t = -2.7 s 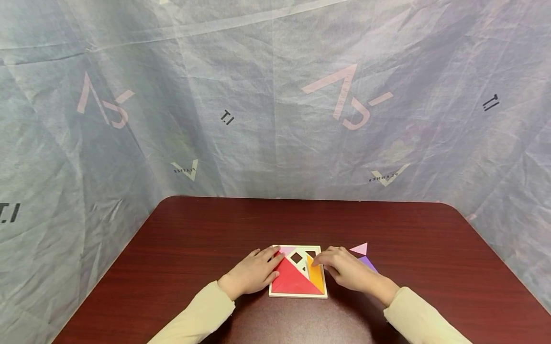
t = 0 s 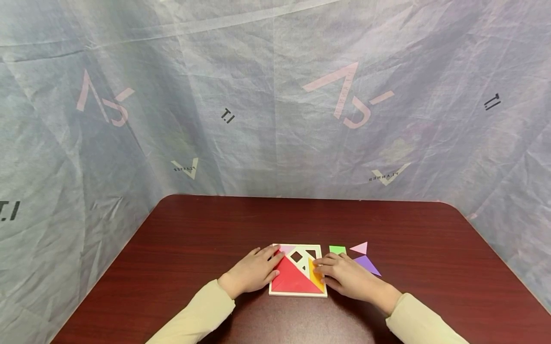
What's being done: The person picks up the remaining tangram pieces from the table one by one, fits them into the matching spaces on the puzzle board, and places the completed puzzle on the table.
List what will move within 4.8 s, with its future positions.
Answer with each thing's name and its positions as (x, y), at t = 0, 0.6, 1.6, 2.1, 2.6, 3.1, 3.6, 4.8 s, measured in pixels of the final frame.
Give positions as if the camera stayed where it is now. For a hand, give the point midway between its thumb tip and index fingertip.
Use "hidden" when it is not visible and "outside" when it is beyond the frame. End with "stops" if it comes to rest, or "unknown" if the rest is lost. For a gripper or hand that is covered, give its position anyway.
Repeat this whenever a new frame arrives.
right hand: (319, 276) (321, 272) (336, 259) stops

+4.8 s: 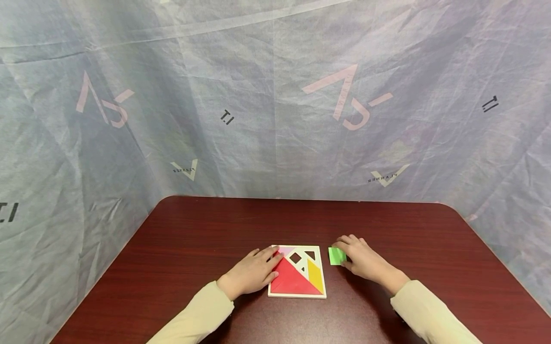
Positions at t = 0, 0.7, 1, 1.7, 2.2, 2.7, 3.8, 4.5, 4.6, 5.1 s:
green square tangram piece: (337, 256) (336, 257) (337, 257) (337, 259) (336, 259) (331, 257) (319, 256) (313, 257) (313, 257) (308, 257)
right hand: (337, 256) (337, 257) (337, 256) (341, 253) (340, 253) (335, 250) (322, 249) (316, 250) (315, 250) (310, 252)

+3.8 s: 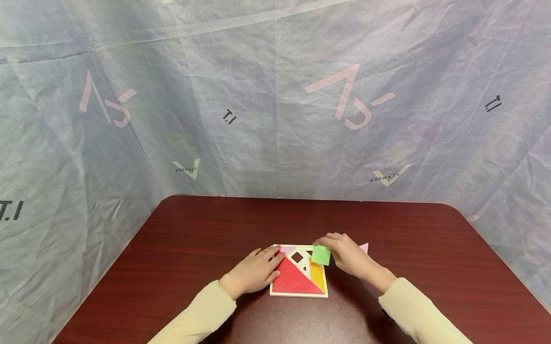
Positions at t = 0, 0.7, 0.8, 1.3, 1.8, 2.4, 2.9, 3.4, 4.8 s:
green square tangram piece: (320, 255) (314, 256) (314, 256) (310, 256) (304, 255) (301, 255) stops
right hand: (324, 248) (317, 249) (317, 249) (312, 251) (309, 248) (304, 250) (303, 250) (303, 252) (301, 256)

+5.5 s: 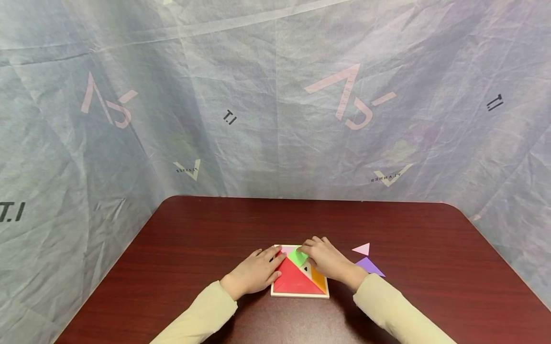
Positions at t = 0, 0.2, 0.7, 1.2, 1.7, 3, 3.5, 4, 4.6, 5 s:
right hand: (303, 258) (303, 258) (304, 259) (304, 260) (305, 258) (330, 251) (347, 250) (357, 250) (365, 250) (365, 251)

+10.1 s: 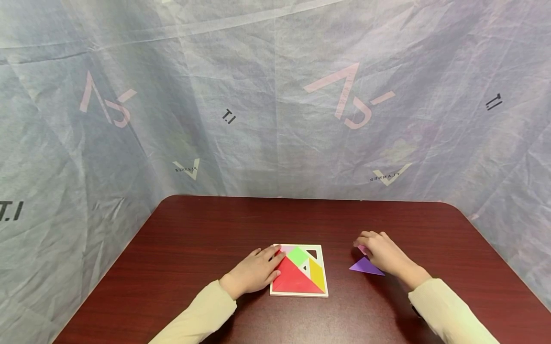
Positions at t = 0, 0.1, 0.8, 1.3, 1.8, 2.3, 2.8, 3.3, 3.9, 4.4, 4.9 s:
small pink triangle tangram piece: (363, 249) (362, 249) (352, 246) (342, 248) (336, 250) (332, 252) (328, 255) (322, 259) (316, 265) (310, 268) (306, 269)
right hand: (359, 248) (358, 248) (351, 246) (345, 248) (340, 249) (334, 249) (329, 253) (324, 257) (316, 262) (311, 265) (309, 266)

